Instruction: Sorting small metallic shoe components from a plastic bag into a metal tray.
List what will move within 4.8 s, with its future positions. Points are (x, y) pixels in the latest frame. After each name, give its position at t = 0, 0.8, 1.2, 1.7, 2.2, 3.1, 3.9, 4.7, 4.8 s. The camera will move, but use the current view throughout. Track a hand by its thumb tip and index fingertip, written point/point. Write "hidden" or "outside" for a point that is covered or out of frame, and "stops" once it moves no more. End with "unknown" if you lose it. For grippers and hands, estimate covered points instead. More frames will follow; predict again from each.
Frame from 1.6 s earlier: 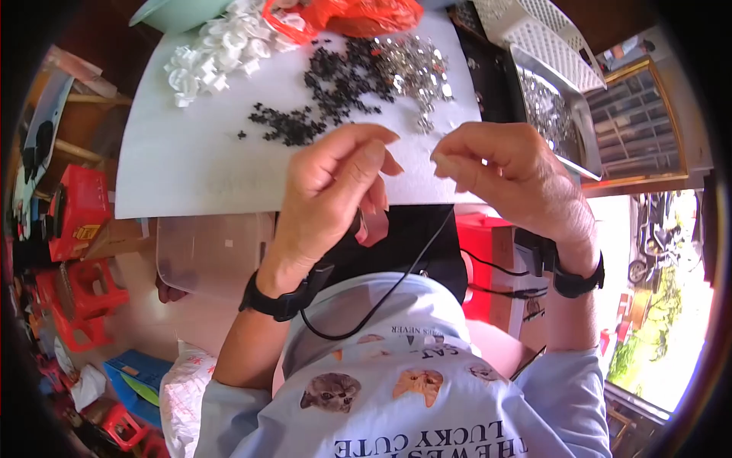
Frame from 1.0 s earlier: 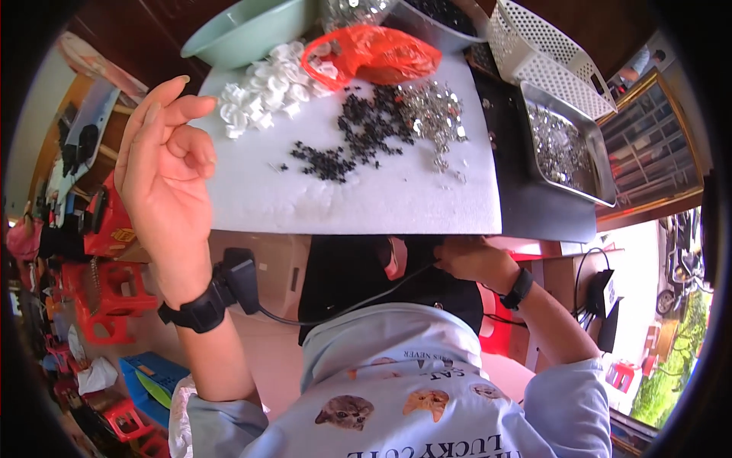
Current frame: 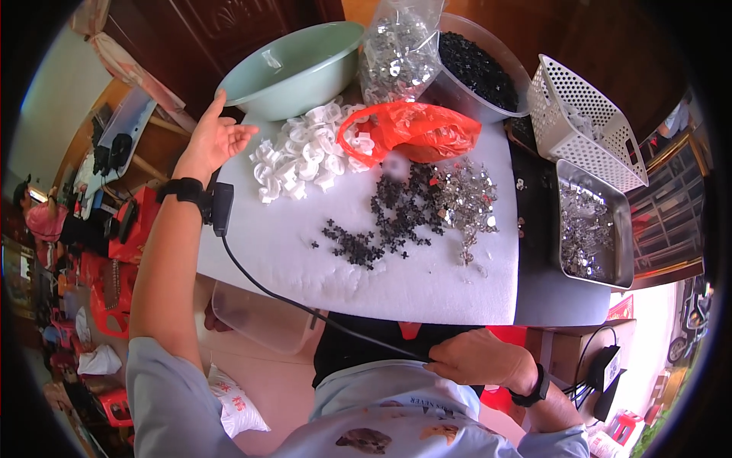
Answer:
light green plastic basin: (292, 71) (274, 64) (281, 73) (275, 75) stops
pile of white plastic parts: (309, 150) (309, 150) (309, 150) (309, 150) (309, 150) (309, 150) (325, 169) stops
left hand: (225, 89)/(235, 123) (232, 102)/(241, 101) (231, 113)/(240, 114) (232, 109)/(239, 114) (227, 108)/(232, 116) (279, 148)/(279, 134) (328, 121)/(320, 117) (352, 98)/(348, 99) (355, 104)/(350, 104)
right hand: (433, 367)/(448, 366) (423, 364)/(438, 363) (422, 365)/(437, 365) stops

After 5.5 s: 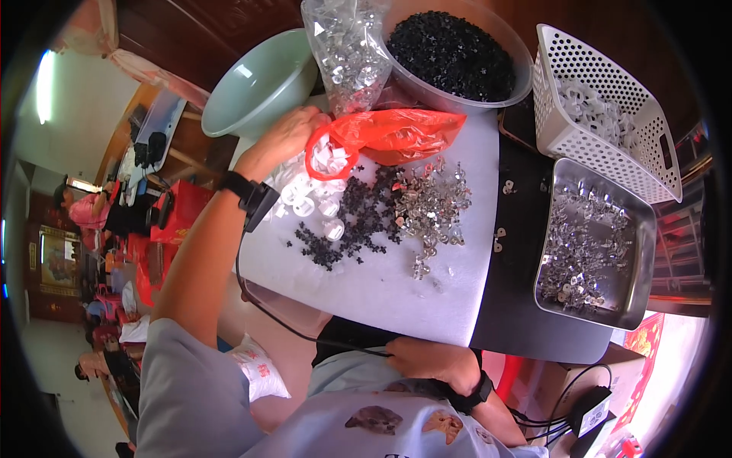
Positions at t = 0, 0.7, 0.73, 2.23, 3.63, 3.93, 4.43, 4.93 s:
pile of white plastic parts: (309, 181) (310, 187) (311, 187) (317, 186) (308, 197) (311, 192) (323, 192) (321, 191)
left hand: (328, 128)/(323, 123) (322, 127)/(326, 123) (321, 128)/(326, 123) (300, 150)/(304, 134) (259, 187)/(261, 154) (271, 239)/(265, 189) (299, 207)/(290, 161) (288, 219)/(275, 169)
right hand: (397, 353)/(402, 352) (400, 367)/(405, 363) (399, 368)/(404, 364) (399, 367)/(405, 364) (402, 364)/(405, 360) (404, 361)/(406, 358) stops

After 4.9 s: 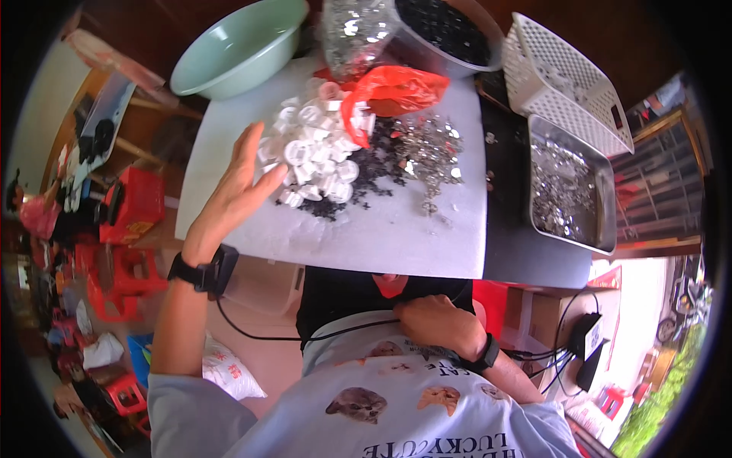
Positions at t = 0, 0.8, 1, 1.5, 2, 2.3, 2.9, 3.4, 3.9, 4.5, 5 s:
clear plastic bag of metal parts: (357, 34) (357, 34) (357, 34) (357, 34) (354, 15) (347, 8) outside outside outside (668, 176) (674, 238)
left hand: (274, 178)/(257, 126) (286, 154)/(249, 89) (271, 66)/(239, 27) outside outside outside outside unknown
right hand: (410, 320)/(408, 317) (408, 322)/(404, 316) (406, 321)/(405, 319) (408, 315)/(407, 310) (409, 311)/(414, 306) (410, 308)/(414, 302) (406, 303)/(403, 284) (409, 307)/(416, 282) (467, 303)/(475, 266) (584, 231)/(586, 222) (659, 308)/(669, 274)

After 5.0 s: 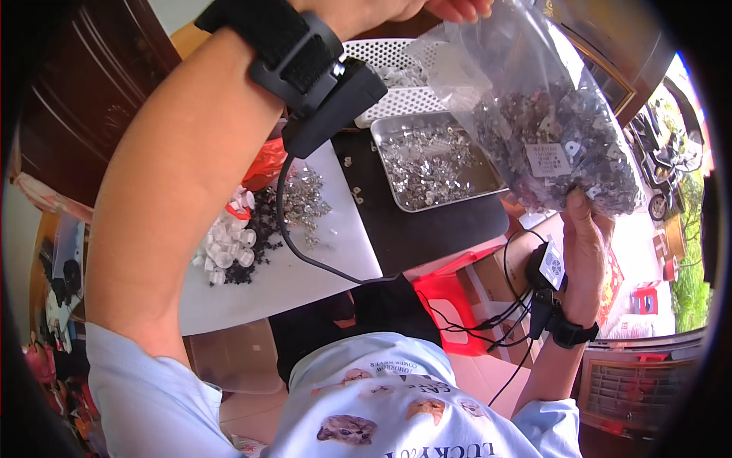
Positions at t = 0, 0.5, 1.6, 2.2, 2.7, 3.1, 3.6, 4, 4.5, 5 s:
clear plastic bag of metal parts: (543, 126) (529, 160) (514, 143) (508, 125) (511, 119) (515, 117) (508, 125) (504, 123) (501, 115) (479, 126)
left hand: outside (467, 64)/(459, 91) (418, 82)/(425, 100) (404, 78)/(412, 98) (410, 114)/(415, 121) (427, 142)/(428, 143) (404, 136)/(402, 141) (411, 127)/(423, 109) (416, 118)/(418, 123) (403, 144)/(408, 149)
right hand: (578, 196)/(581, 161) (573, 209)/(577, 182) (556, 164)/(552, 140) (557, 137)/(552, 117) (568, 124)/(561, 112) (569, 122)/(560, 113) (560, 127)/(557, 111) (557, 116)/(554, 104) (551, 102)/(548, 80) (520, 101)/(523, 101)

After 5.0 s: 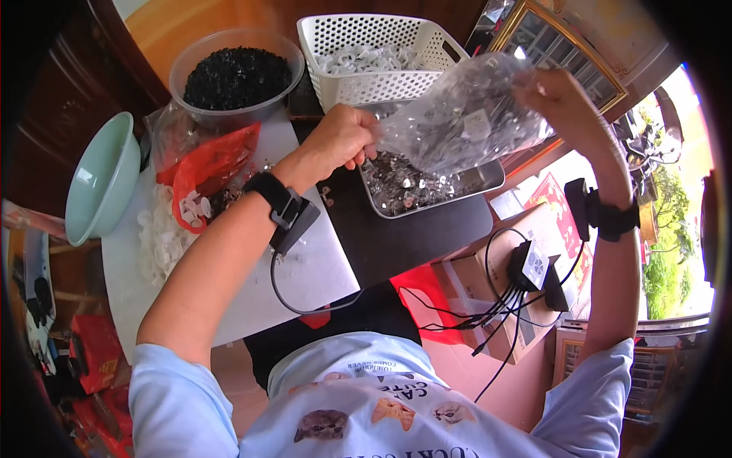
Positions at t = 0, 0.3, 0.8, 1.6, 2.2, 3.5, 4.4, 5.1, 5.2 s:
clear plastic bag of metal parts: (467, 117) (456, 121) (455, 131) (491, 93) (487, 101) (489, 105) (485, 113) (494, 102) (495, 100)
left hand: (377, 134)/(382, 139) (367, 134)/(369, 138) (370, 134)/(370, 141) (400, 128)/(401, 138) (396, 119)/(396, 126) (403, 113)/(400, 122) (404, 135)/(400, 146) (365, 143)/(362, 153) (368, 144)/(366, 153)
right hand: (517, 94)/(518, 92) (519, 100)/(518, 93) (523, 120)/(522, 125) (536, 34)/(529, 35) (547, 62)/(539, 54) (557, 87)/(544, 82) (556, 95)/(546, 95) (570, 96)/(558, 97) (568, 94)/(556, 95)

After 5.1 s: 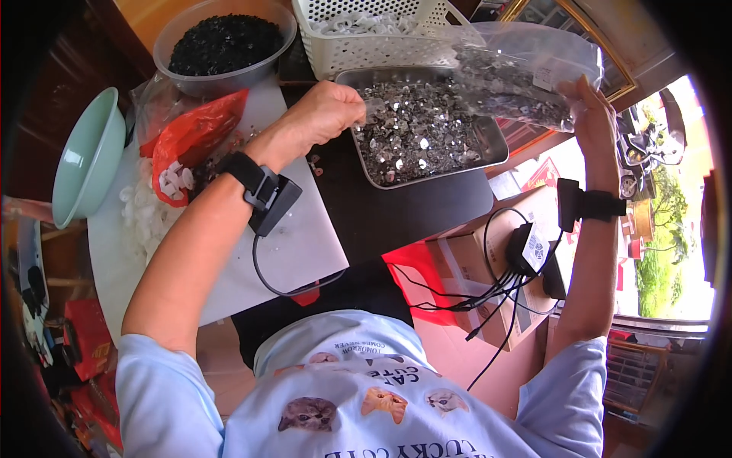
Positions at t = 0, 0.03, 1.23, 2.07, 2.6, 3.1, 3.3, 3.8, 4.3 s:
clear plastic bag of metal parts: (503, 76) (503, 74) (488, 74) (474, 72) (479, 67) (473, 67) (468, 65) (452, 63) (457, 39)
left hand: (362, 111)/(359, 121) (366, 111)/(362, 121) (389, 91)/(389, 99) (394, 87)/(396, 100) (389, 87)/(391, 100) (408, 82)/(387, 76) (406, 80)/(388, 89) (397, 81)/(398, 82) (403, 44)/(405, 51)
right hand: (582, 79)/(569, 79) (580, 77)/(567, 77) (551, 21)/(539, 21) (527, 37)/(517, 34) (548, 29)/(536, 23) (524, 40)/(524, 45) (531, 47)/(546, 24) (525, 58)/(506, 64) (543, 37)/(526, 32)

